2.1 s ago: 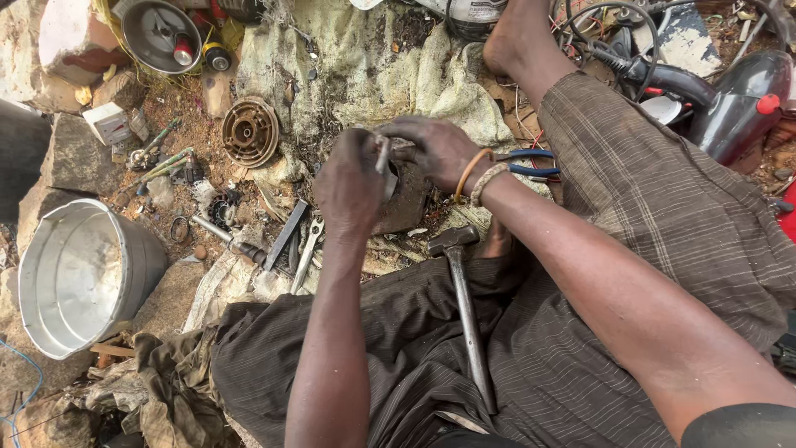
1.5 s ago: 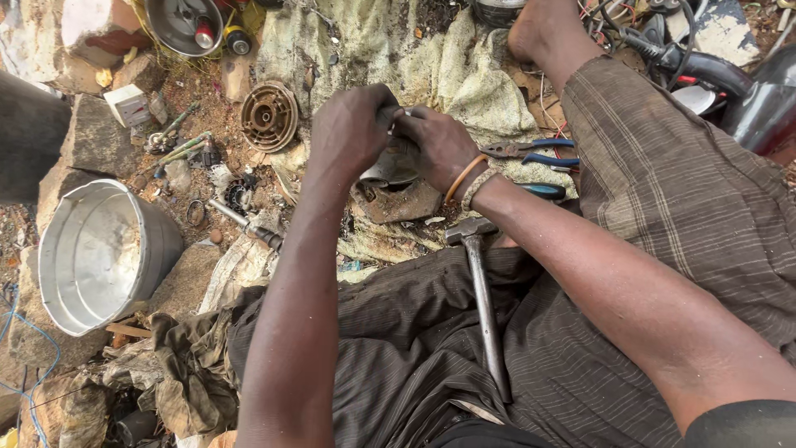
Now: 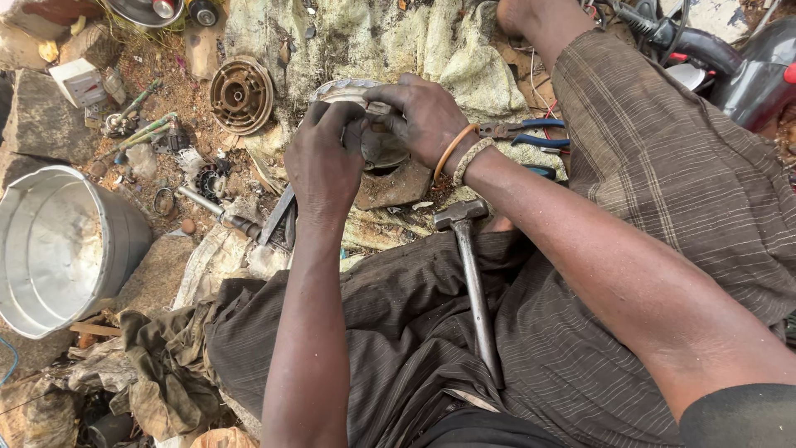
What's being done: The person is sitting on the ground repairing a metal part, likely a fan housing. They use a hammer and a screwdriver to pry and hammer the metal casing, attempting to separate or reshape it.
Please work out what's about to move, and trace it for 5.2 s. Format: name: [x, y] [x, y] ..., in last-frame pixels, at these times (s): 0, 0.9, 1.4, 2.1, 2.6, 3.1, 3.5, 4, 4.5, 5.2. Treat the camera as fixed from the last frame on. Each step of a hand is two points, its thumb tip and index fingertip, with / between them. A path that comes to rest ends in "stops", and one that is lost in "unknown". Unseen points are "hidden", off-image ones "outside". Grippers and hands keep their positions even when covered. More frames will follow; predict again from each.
round silver metal hub casing: [371, 124] [357, 126] [362, 125] [374, 113] [387, 84] [392, 80] [408, 89] [403, 116] [399, 126] [400, 125]
left hand: [365, 123]/[357, 119] [355, 213]/[363, 216] [182, 326]/[194, 319] [260, 252]/[239, 246] [325, 202]/[321, 195] [408, 155]/[401, 149] [397, 143]/[387, 133] [393, 170]/[396, 163] [385, 178]/[384, 171] [368, 171]/[372, 165]
right hand: [384, 124]/[371, 98] [378, 153]/[375, 115] [404, 182]/[409, 163] [415, 96]/[429, 79] [429, 54]/[441, 51] [437, 42]/[447, 42] [469, 69]/[477, 79] [448, 90]/[467, 79] [408, 169]/[401, 86] [410, 171]/[406, 86]

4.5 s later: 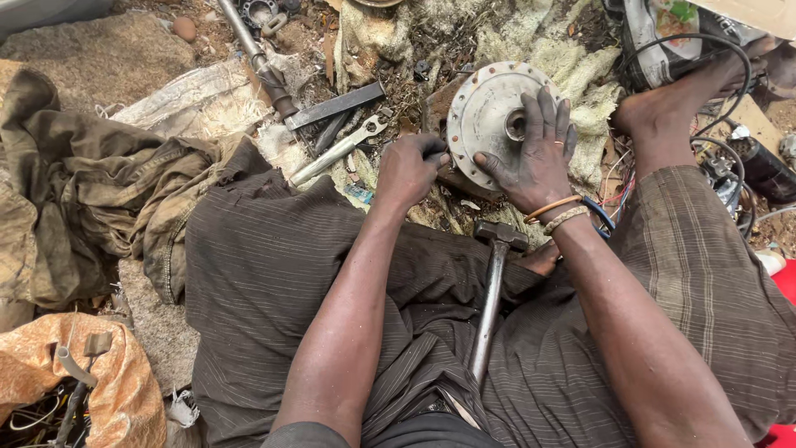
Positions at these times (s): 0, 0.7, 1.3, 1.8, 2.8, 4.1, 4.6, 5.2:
round silver metal hub casing: [507, 126] [507, 125] [508, 126] [503, 123] [513, 132] [520, 154] [513, 144] [505, 144]
left hand: [447, 157]/[445, 149] [440, 138]/[444, 136] [443, 153]/[443, 143] [443, 156]/[439, 144] [455, 174]/[450, 170] [459, 169]/[461, 165] [446, 166]/[438, 157] [536, 159]/[533, 121]
right hand: [475, 164]/[530, 94] [474, 168]/[531, 98] [474, 168]/[531, 99] [472, 163]/[522, 96] [523, 201]/[525, 195] [567, 163]/[575, 143] [561, 196]/[579, 187] [514, 222]/[526, 208]

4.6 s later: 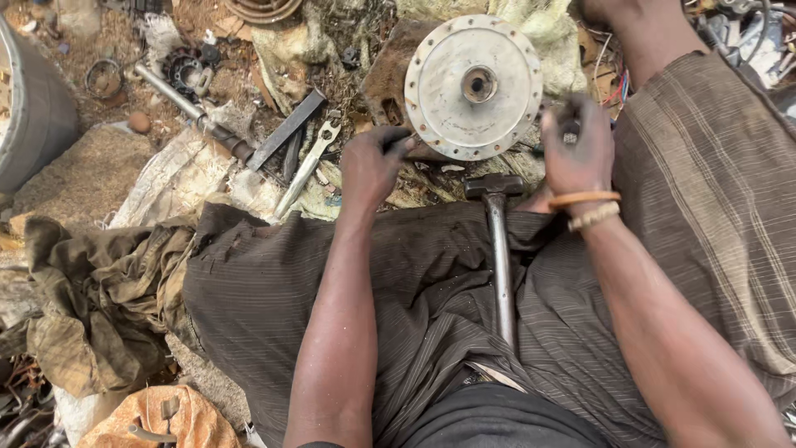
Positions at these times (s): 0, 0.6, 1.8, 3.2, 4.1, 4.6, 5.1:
round silver metal hub casing: [473, 87] [464, 91] [425, 90] [408, 89] [406, 95] stops
steel-handled hammer: [500, 255] [500, 255] [500, 255] [548, 173] [514, 250] stops
left hand: [413, 139]/[405, 133] [499, 94]/[483, 54] [444, 68]/[418, 53] [422, 64]/[401, 53] [426, 74]/[420, 62] [421, 77]/[416, 62] [419, 79]/[415, 62]
right hand: [543, 120]/[562, 101] [504, 167]/[513, 147] [470, 219]/[503, 185] [503, 185]/[550, 157] [471, 135]/[472, 107] [458, 136]/[460, 116] [456, 132]/[457, 116]

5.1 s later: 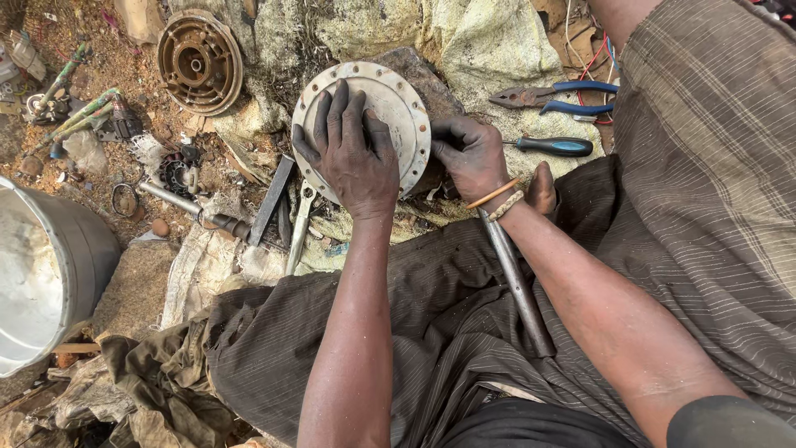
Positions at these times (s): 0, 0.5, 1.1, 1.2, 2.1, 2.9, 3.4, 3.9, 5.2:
round silver metal hub casing: [362, 132] [362, 130] [362, 131] [362, 131] [381, 103] [384, 104] [370, 105] [355, 101] [376, 100]
steel-handled hammer: [510, 268] [510, 268] [510, 268] [510, 268] [510, 268] [515, 173] [566, 128] [551, 123] [501, 169]
left hand: [370, 115]/[362, 97] [422, 132]/[412, 130] [329, 111]/[328, 100] [286, 131]/[291, 126] [349, 108]/[351, 135] [373, 67]/[370, 86] [372, 183]/[389, 175] [396, 165]/[410, 156] [353, 89]/[345, 87]
right hand: [432, 145]/[427, 130] [437, 130]/[448, 107] [429, 150]/[435, 144] [417, 161]/[427, 147] [507, 236]/[533, 195] [525, 203]/[528, 165] [557, 128]/[553, 138] [534, 150]/[538, 142] [518, 183]/[524, 153]

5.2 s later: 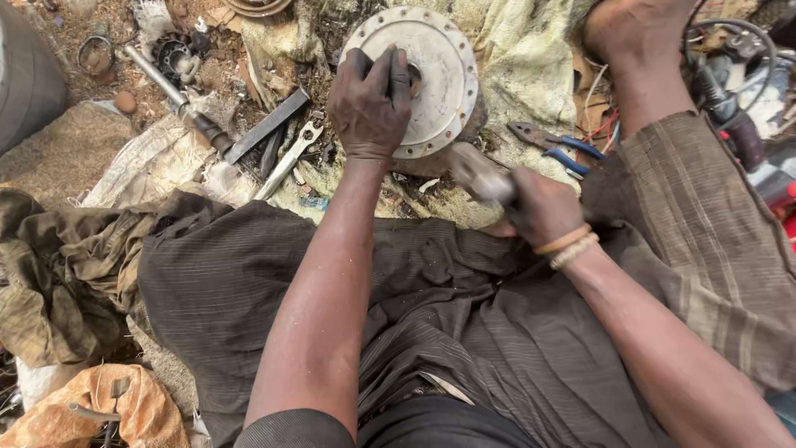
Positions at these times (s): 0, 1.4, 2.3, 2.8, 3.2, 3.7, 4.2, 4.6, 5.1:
round silver metal hub casing: [409, 82] [400, 88] [406, 80] [435, 53] [435, 53] [434, 76] [376, 97] [367, 117] [350, 119]
steel-handled hammer: [495, 189] [457, 213] stops
left hand: [401, 58]/[391, 55] [400, 51]/[393, 56] [443, 125]/[427, 119] [224, 163]/[231, 155] [8, 288]/outside [386, 100]/[353, 79] [313, 106]/[337, 95] [291, 107]/[314, 79] [288, 109]/[324, 88]
right hand: [502, 209]/[518, 184] [453, 158]/[457, 152] [451, 136]/[482, 111] [478, 116]/[493, 100] [496, 74]/[490, 69] [469, 86]/[487, 86] [343, 152]/[360, 132] [483, 176]/[495, 161] [640, 247]/[665, 228]

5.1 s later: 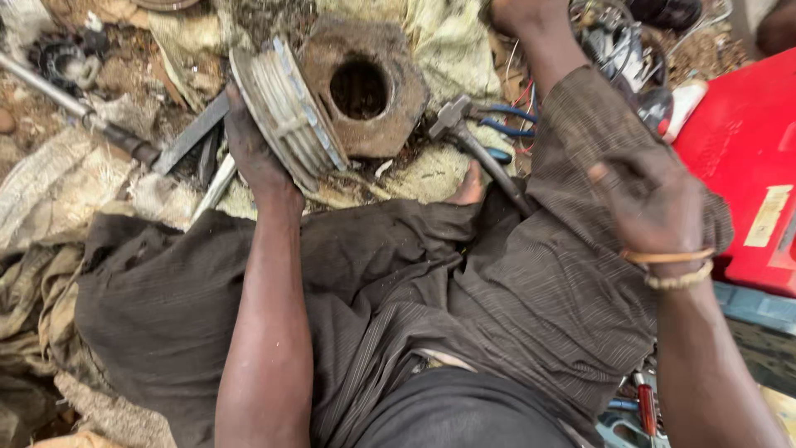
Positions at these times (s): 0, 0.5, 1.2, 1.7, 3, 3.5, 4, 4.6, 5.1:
round silver metal hub casing: [287, 115] [289, 109] [305, 113] [322, 105] [354, 62] [365, 64] [358, 74] [356, 73] [398, 96]
steel-handled hammer: [479, 152] [479, 152] [470, 142] [467, 139] [423, 154] [424, 156] [425, 159] [416, 186] [407, 210]
left hand: [229, 101]/[259, 81] [231, 115]/[237, 84] [249, 105]/[284, 128] [257, 94]/[288, 122] [282, 55]/[294, 78] [286, 61]/[308, 85] [284, 73]/[304, 91] [280, 66]/[292, 78] [326, 81]/[328, 85]
right hand: [577, 186]/[592, 166] [558, 392]/[538, 365] [486, 174]/[499, 146] [484, 159]/[491, 135] [457, 146]/[473, 145] outside [444, 169]/[465, 165] outside [460, 214]/[473, 200]

